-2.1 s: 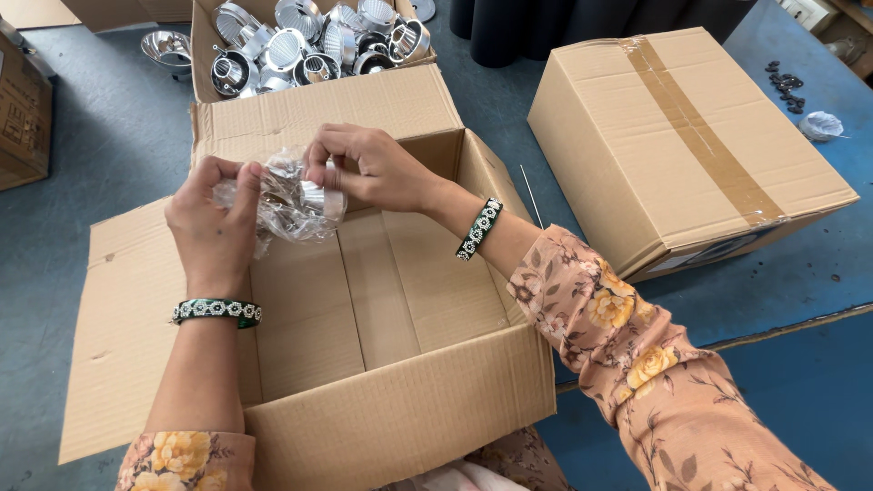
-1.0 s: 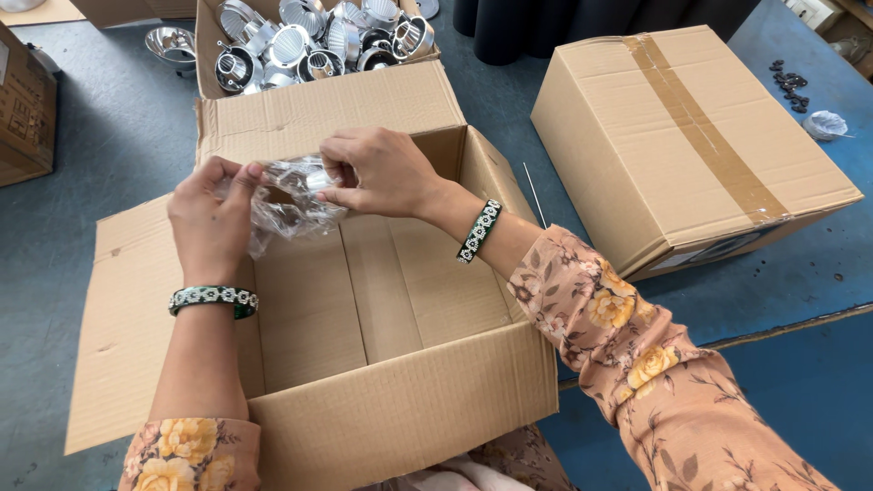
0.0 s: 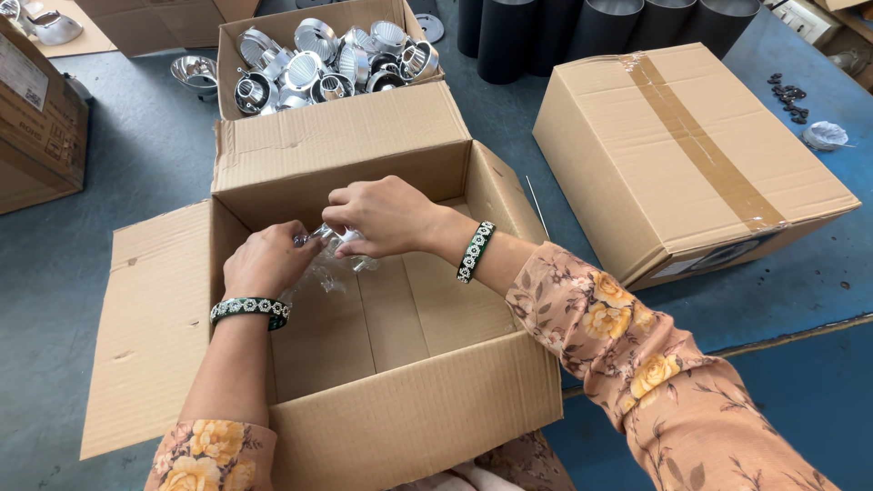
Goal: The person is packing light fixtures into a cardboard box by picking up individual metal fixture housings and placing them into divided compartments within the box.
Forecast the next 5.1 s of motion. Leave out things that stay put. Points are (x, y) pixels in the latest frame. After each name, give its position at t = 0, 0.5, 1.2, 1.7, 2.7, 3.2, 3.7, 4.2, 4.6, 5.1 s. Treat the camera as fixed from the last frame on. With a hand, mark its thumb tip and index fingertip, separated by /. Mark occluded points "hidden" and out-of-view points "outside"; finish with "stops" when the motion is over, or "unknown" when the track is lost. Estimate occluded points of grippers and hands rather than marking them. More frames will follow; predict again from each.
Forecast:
clear plastic bag: (325, 259) (343, 266) (349, 249) (342, 237) (322, 237) (320, 239) (322, 239) (323, 240) (304, 215) (330, 202)
chrome light fixture housing: (341, 239) (359, 249) (355, 236) (358, 216) (336, 216) (331, 218) (328, 216) (328, 214) (324, 183) (308, 184)
left hand: (323, 241)/(305, 242) (351, 250)/(332, 240) (346, 219)/(326, 220) (338, 212)/(321, 210) (311, 207)/(293, 202) (313, 204)/(299, 201) (316, 204)/(304, 199) (321, 201)/(313, 195) (280, 175)/(275, 180) (335, 215)/(295, 147)
right hand: (338, 254)/(346, 230) (359, 231)/(366, 223) (353, 192)/(353, 198) (349, 183)/(357, 180) (332, 219)/(329, 203) (335, 241)/(317, 199) (334, 224)/(326, 198) (337, 222)/(334, 198) (329, 201)/(328, 156) (336, 172)/(328, 167)

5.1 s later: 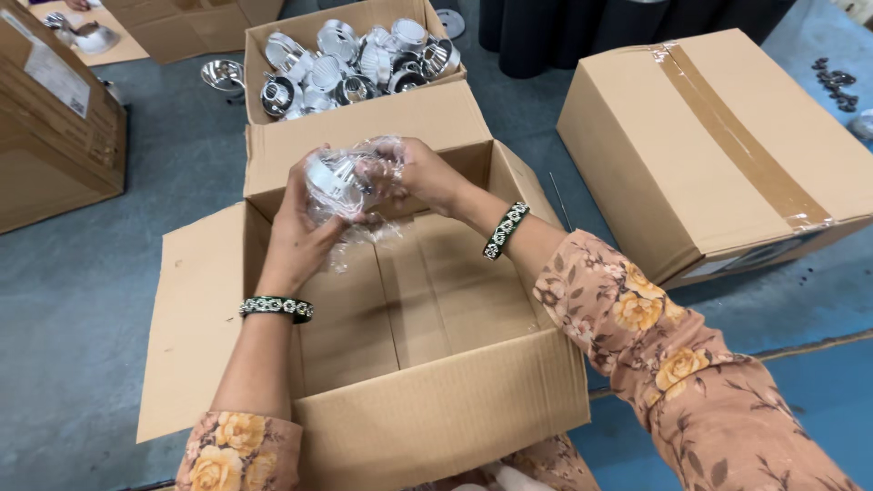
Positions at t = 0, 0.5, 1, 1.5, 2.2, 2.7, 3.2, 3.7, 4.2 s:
clear plastic bag: (357, 199) (349, 200) (338, 209) (341, 207) (344, 201) (327, 195) (287, 181) (319, 211) (309, 192)
chrome light fixture housing: (337, 183) (337, 188) (335, 191) (348, 186) (354, 183) (339, 170) (367, 177) (407, 286) (366, 82)
left hand: (362, 212)/(325, 147) (319, 192)/(300, 191) (313, 196)/(311, 195) (337, 190)/(323, 208) (332, 188)/(320, 199) (300, 172)/(304, 185) (261, 173)/(245, 197) (291, 203)/(256, 166) (273, 187)/(253, 165)
right hand: (363, 171)/(355, 166) (361, 166)/(355, 174) (365, 177)/(358, 172) (367, 180)/(367, 182) (371, 182)/(362, 177) (366, 167)/(362, 166) (376, 176)/(386, 180) (407, 287)/(409, 272) (389, 88)/(393, 91)

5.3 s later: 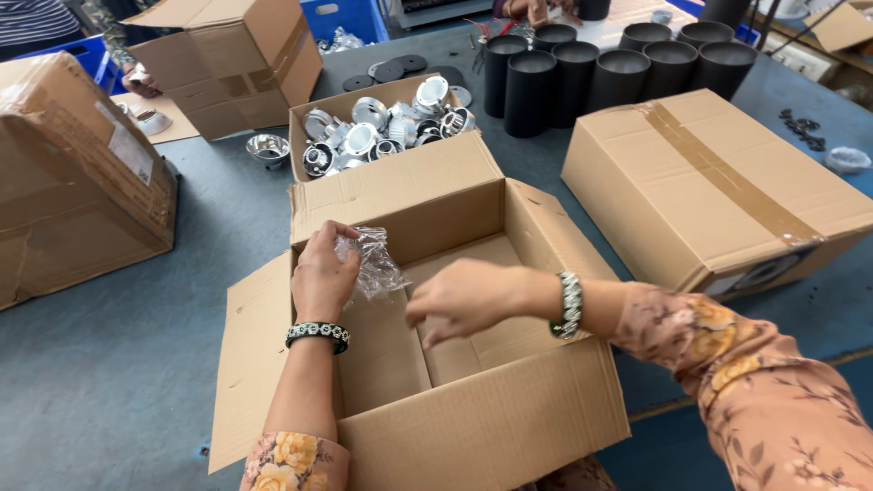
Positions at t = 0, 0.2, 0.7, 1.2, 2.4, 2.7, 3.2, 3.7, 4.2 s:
clear plastic bag: (375, 263) (384, 268) (393, 270) (416, 265) (382, 252) (377, 248) (403, 256) (447, 257) (325, 231)
left hand: (353, 251)/(350, 237) (366, 254)/(363, 241) (385, 258)/(386, 241) (447, 300)/(422, 232) (397, 251)/(392, 236) (381, 246)/(380, 234) (406, 253)/(412, 220) (453, 300)/(467, 258) (339, 232)/(341, 225)
right hand: (431, 345)/(421, 323) (454, 353)/(437, 331) (441, 326)/(438, 301) (423, 269)/(430, 277) (452, 346)/(412, 231) (430, 246)/(434, 194) (443, 208)/(396, 252) (464, 201)/(416, 240) (413, 293)/(403, 246)

